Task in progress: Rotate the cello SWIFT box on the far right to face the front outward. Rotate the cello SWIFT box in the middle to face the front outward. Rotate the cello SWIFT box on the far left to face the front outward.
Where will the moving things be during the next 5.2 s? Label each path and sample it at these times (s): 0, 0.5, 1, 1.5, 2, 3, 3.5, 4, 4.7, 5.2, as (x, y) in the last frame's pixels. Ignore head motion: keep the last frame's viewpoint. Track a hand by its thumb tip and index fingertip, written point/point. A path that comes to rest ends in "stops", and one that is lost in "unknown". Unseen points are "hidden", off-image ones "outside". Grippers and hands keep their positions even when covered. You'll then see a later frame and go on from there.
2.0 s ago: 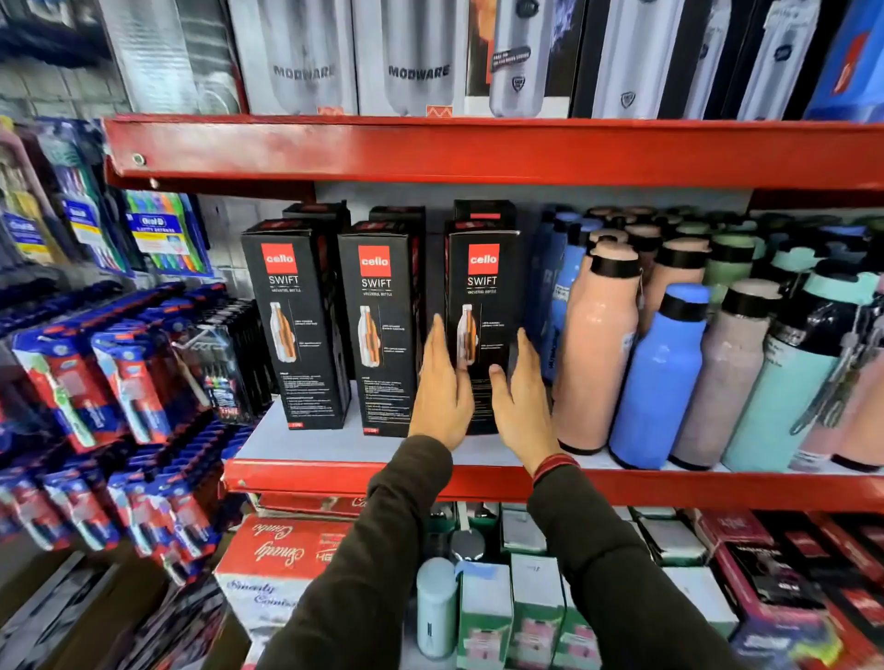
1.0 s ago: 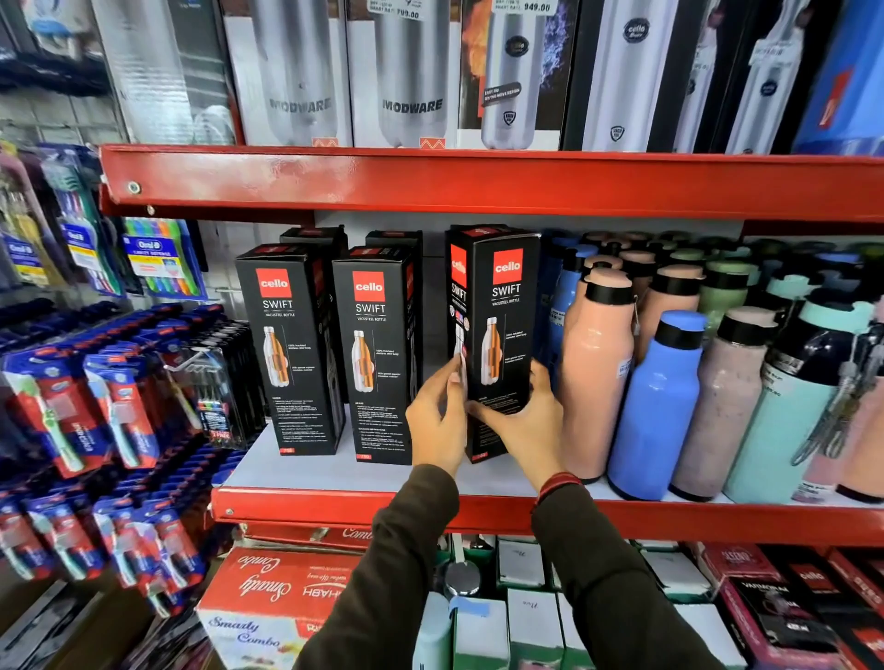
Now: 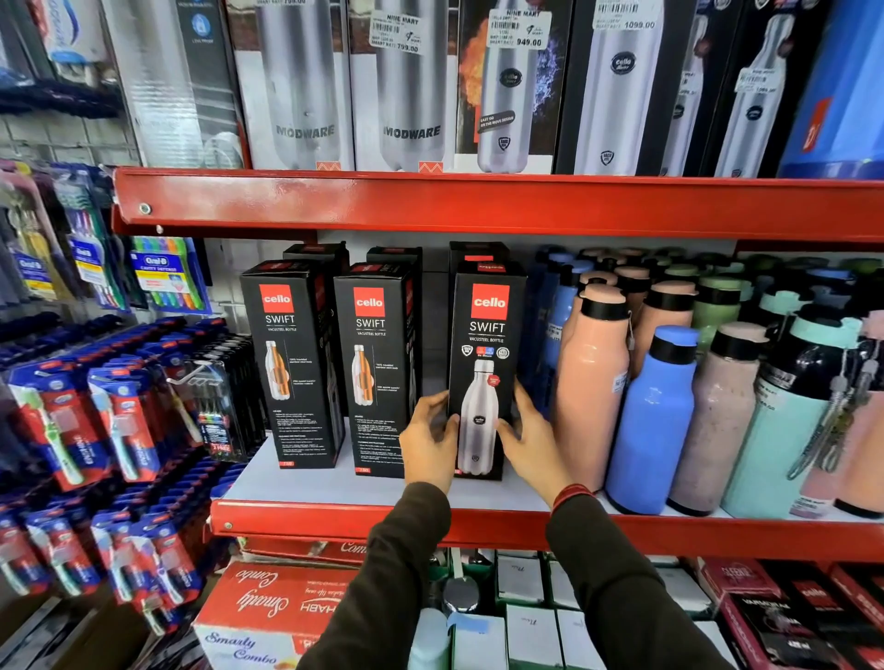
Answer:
black cello SWIFT bottle box: (296, 367) (296, 367) (296, 367) (296, 367) (296, 367) (296, 367) (296, 367) (296, 367) (293, 365) (278, 364)
left hand: (455, 419)/(449, 397) (450, 424)/(446, 401) (428, 420)/(427, 390) (348, 408)/(345, 388) (333, 392)/(352, 391) (340, 419)/(339, 393) (347, 421)/(345, 397) (303, 412)/(304, 388) (252, 407)/(261, 386) (226, 397)/(250, 401)
right hand: (499, 426)/(510, 375) (501, 425)/(509, 377) (506, 422)/(509, 404) (412, 418)/(415, 393) (363, 434)/(398, 394) (386, 427)/(405, 381) (399, 425)/(410, 393) (371, 419)/(373, 396) (306, 429)/(325, 396) (250, 429)/(310, 387)

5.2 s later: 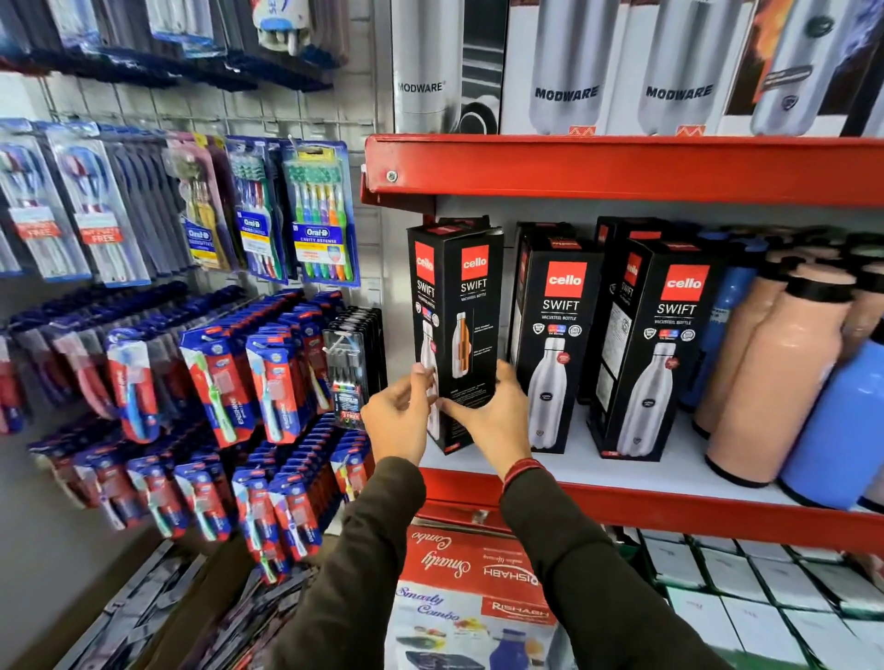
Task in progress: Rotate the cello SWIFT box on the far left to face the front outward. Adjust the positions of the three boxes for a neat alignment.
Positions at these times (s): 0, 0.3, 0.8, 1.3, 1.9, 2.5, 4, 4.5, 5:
black cello SWIFT bottle box: (552, 347) (552, 347) (552, 347) (552, 347) (552, 347) (552, 347) (567, 366) stops
black cello SWIFT bottle box: (457, 337) (452, 341) (447, 340) (454, 342) (449, 358) stops
left hand: (420, 368)/(433, 373) (410, 371)/(413, 350) (429, 383)/(426, 363) (430, 376)/(432, 362) (422, 404)/(418, 388) (435, 405)/(420, 381) (534, 407)/(523, 392) (564, 414)/(544, 382) (649, 391)/(618, 362)
right hand: (436, 399)/(482, 361) (442, 405)/(476, 361) (473, 400)/(485, 353) (474, 383)/(483, 359) (474, 408)/(477, 381) (540, 403)/(547, 374) (598, 425)/(598, 404) (640, 416)/(638, 396) (682, 392)/(690, 374)

